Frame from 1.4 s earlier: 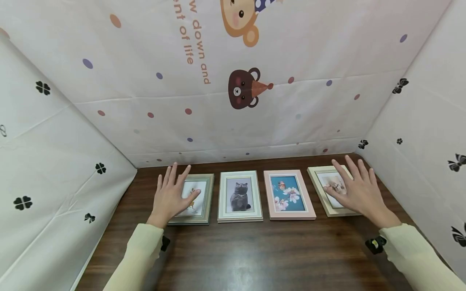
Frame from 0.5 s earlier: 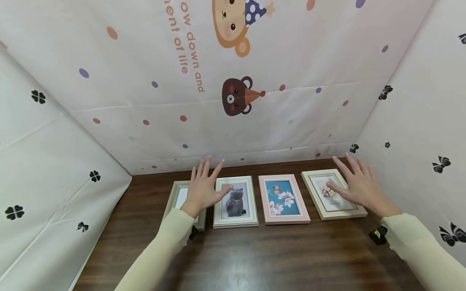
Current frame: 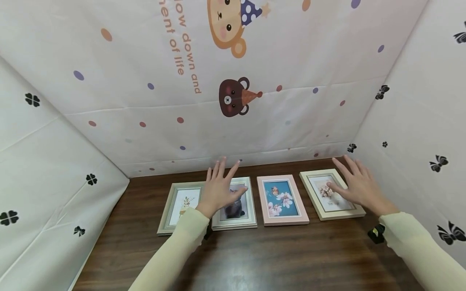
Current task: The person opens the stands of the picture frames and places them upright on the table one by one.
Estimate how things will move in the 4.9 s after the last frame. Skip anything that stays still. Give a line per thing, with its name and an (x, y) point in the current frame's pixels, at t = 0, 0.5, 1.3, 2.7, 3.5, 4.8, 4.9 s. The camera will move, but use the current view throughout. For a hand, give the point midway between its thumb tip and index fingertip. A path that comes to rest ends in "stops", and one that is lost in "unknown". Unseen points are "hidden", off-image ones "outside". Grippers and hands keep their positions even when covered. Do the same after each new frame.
left hand: (244, 176) (258, 177) (293, 179) (324, 176) (323, 199) (319, 204) (319, 204)
right hand: (335, 172) (335, 173) (337, 172) (344, 177) (350, 186) (346, 191) (346, 192)

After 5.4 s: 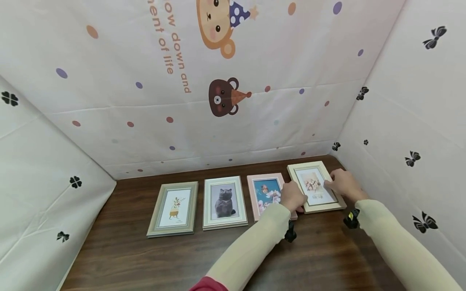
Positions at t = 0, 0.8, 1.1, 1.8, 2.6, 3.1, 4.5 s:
cream picture frame with bouquet photo: (316, 187) (317, 174) (316, 172) (317, 168) (316, 173) stops
left hand: (308, 201) (304, 178) (302, 176) (306, 175) (310, 181) stops
right hand: (332, 185) (335, 171) (335, 168) (334, 165) (328, 171) (328, 170) (299, 143)

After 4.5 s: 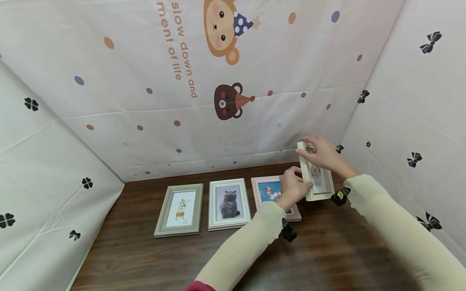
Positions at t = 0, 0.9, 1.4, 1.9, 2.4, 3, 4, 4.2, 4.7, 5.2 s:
left hand: (312, 178) (307, 177) (309, 177) (313, 174) (309, 175) (313, 178) (323, 180) (323, 181) (321, 181) (315, 180)
right hand: (302, 145) (299, 146) (300, 146) (304, 143) (310, 141) (318, 138) (318, 142) (318, 142) (321, 142) (324, 141)

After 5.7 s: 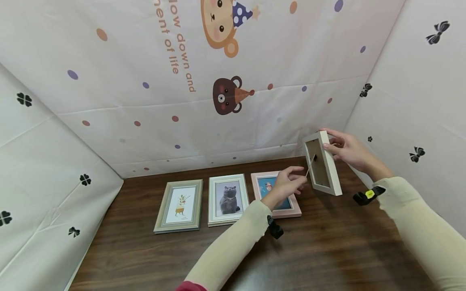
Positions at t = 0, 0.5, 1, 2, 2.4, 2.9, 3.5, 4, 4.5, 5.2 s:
left hand: (308, 174) (308, 169) (318, 158) (325, 174) (325, 177) (325, 178) (314, 178) (313, 179) (307, 177) (308, 183)
right hand: (325, 136) (327, 133) (322, 132) (312, 138) (312, 139) (317, 136) (336, 144) (339, 148) (340, 153) (342, 159)

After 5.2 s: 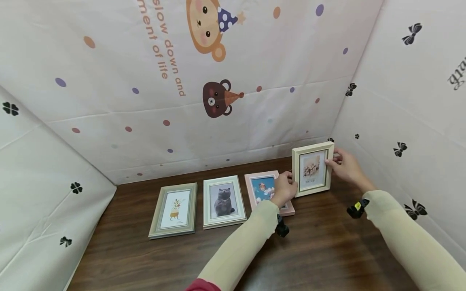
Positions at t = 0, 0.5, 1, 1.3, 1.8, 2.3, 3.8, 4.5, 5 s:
left hand: (299, 181) (300, 180) (300, 179) (300, 178) (293, 174) (285, 173) (253, 178) (253, 187) (254, 196)
right hand: (331, 157) (332, 156) (333, 156) (333, 154) (337, 145) (331, 143) (286, 162) (277, 183) (278, 190)

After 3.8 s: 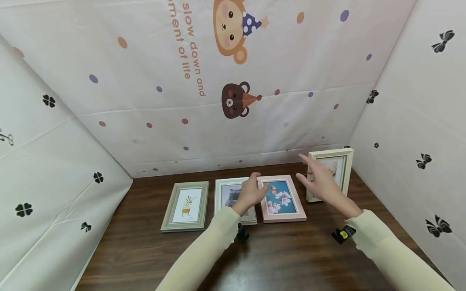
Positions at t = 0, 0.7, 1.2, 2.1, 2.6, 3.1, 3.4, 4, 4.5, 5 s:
pink picture frame with blossom photo: (280, 198) (280, 198) (280, 198) (280, 198) (279, 198) (279, 190) (278, 185) (277, 176) stops
left hand: (266, 180) (266, 189) (266, 199) (266, 199) (266, 200) (267, 196) (264, 185) (261, 174) (260, 177) (265, 180)
right hand: (301, 166) (290, 187) (290, 195) (292, 196) (291, 196) (293, 189) (294, 181) (299, 172) stops

